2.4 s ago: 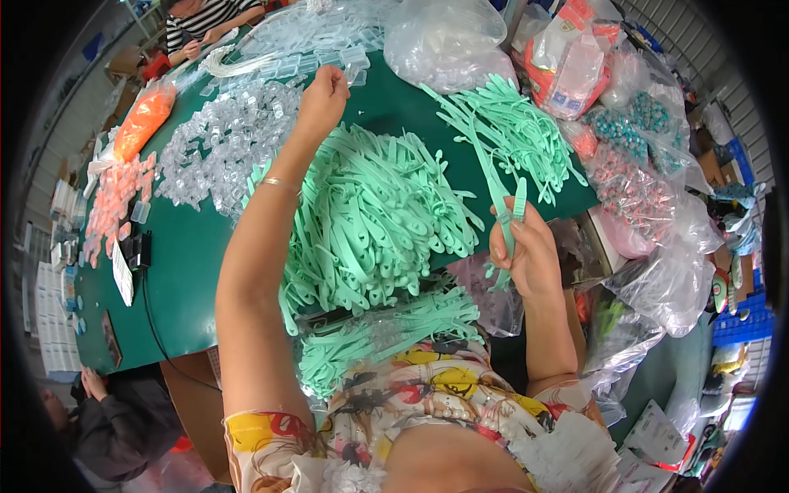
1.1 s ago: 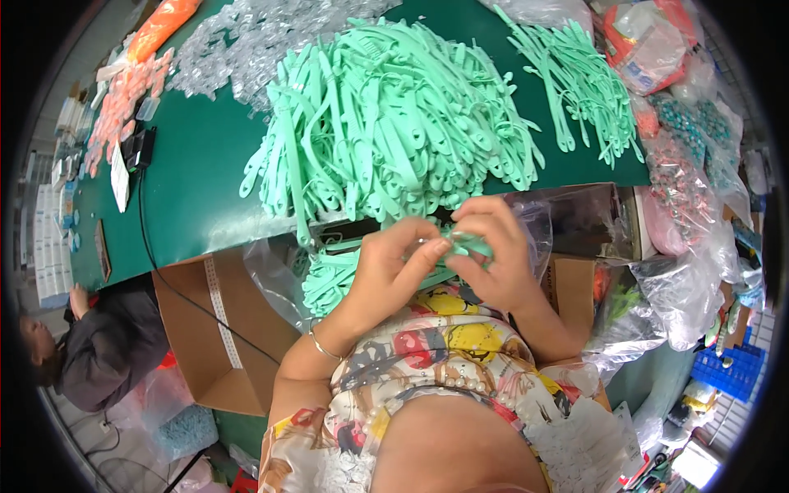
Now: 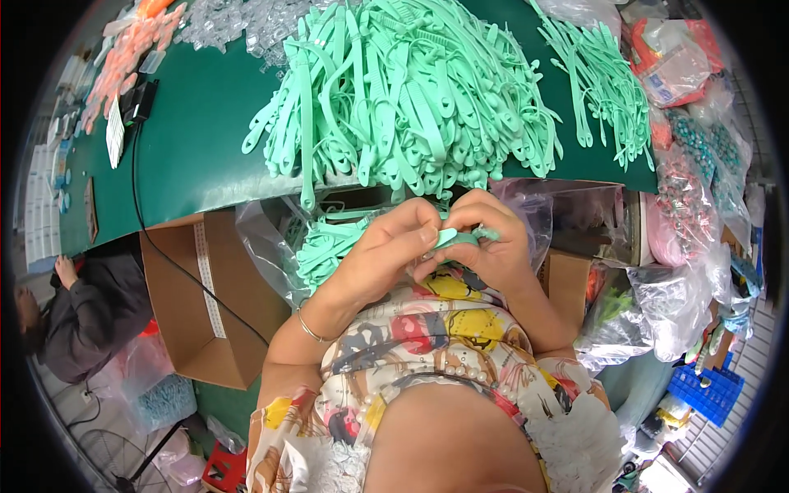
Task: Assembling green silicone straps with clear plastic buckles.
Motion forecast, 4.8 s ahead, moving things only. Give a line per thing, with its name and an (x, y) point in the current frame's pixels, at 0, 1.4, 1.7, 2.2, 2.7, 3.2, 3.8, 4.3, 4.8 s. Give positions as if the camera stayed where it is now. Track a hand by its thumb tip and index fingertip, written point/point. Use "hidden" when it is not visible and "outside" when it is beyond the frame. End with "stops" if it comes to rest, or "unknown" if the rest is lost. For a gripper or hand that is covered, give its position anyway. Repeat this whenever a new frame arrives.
green silicone straps: (459, 238) (473, 246) (469, 236) (462, 228) (465, 235) (452, 249) (459, 225) (453, 236) (456, 239)
clear plastic buckle: hidden hidden (449, 234) (426, 211) (433, 211) (444, 220) (432, 221) (442, 235) hidden
left hand: (433, 228)/(434, 239) (451, 251)/(446, 267) (433, 232)/(433, 251) (406, 212)/(424, 215) (446, 227)/(442, 215) (431, 222)/(436, 244) (440, 226)/(447, 219) (428, 234)/(422, 240) (439, 240)/(432, 230)
right hand: (442, 252)/(448, 226) (448, 243)/(454, 229) (446, 248)/(451, 219) (457, 239)/(461, 214) (453, 240)/(449, 223) (462, 215)/(450, 220) (465, 240)/(467, 228) (440, 246)/(445, 220) (443, 243)/(450, 219)

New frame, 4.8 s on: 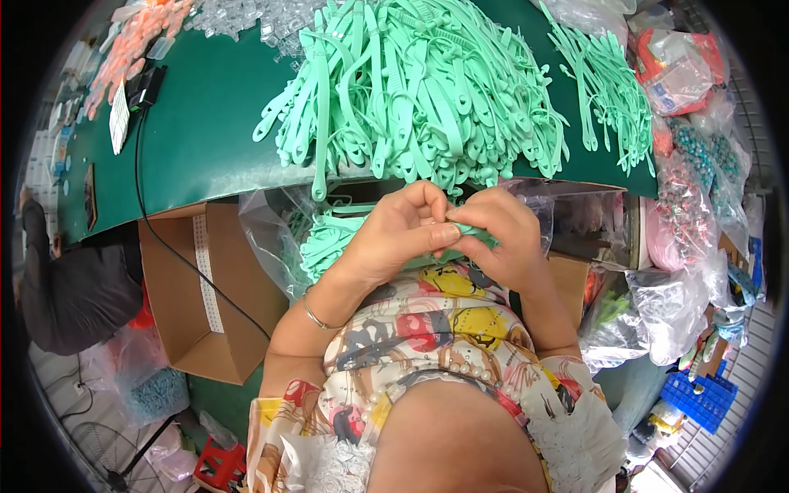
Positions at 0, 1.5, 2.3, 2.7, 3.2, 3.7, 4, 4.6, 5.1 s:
green silicone straps: (469, 232) (477, 234) (490, 230) (429, 260) (412, 252) hidden hidden hidden hidden
clear plastic buckle: hidden hidden (464, 230) (432, 260) (408, 254) hidden hidden hidden hidden
green silicone straps: hidden hidden hidden hidden hidden (553, 45) (537, 44) (659, 103) (657, 77)
left hand: (454, 232)/(446, 222) (459, 225)/(461, 242) (456, 233)/(463, 244) (352, 282)/(368, 260) (335, 278)/(341, 248) (515, 85)/(525, 67) (543, 102)/(539, 80) (496, 4)/outside outside
right hand: (455, 236)/(464, 212) (463, 241)/(466, 213) (476, 246)/(481, 214) (486, 268)/(481, 248) (579, 61)/(592, 55) (545, 55)/(547, 56) (536, 59)/(543, 60) (680, 83)/(672, 71) (679, 62)/(657, 32)

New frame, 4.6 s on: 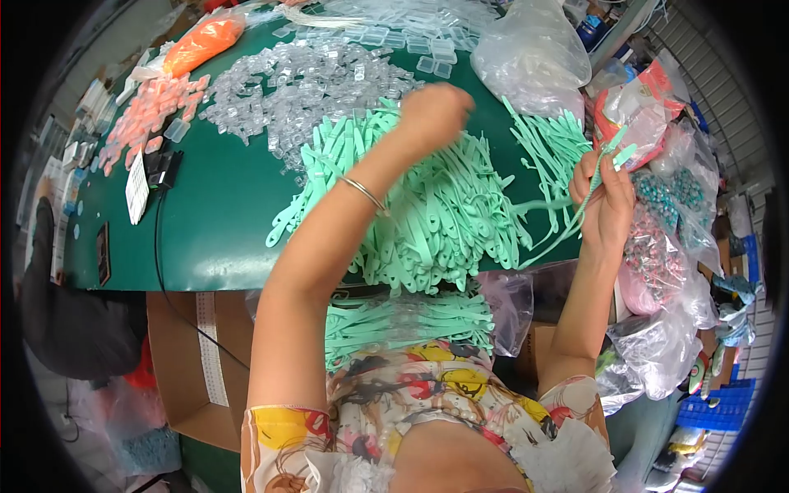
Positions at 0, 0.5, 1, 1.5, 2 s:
green silicone straps: (594, 185) (588, 166) (582, 235) (478, 294) (466, 310)
clear plastic buckle: hidden hidden (459, 197) (453, 286) (444, 299)
left hand: (459, 114)/(465, 107) (366, 101)/(360, 94) (444, 200)/(448, 184) (439, 268)/(456, 299) (431, 283)/(446, 300)
right hand: (613, 159)/(606, 150) (607, 144)/(589, 120) (601, 209)/(572, 189) (472, 301)/(469, 272) (457, 314)/(456, 294)

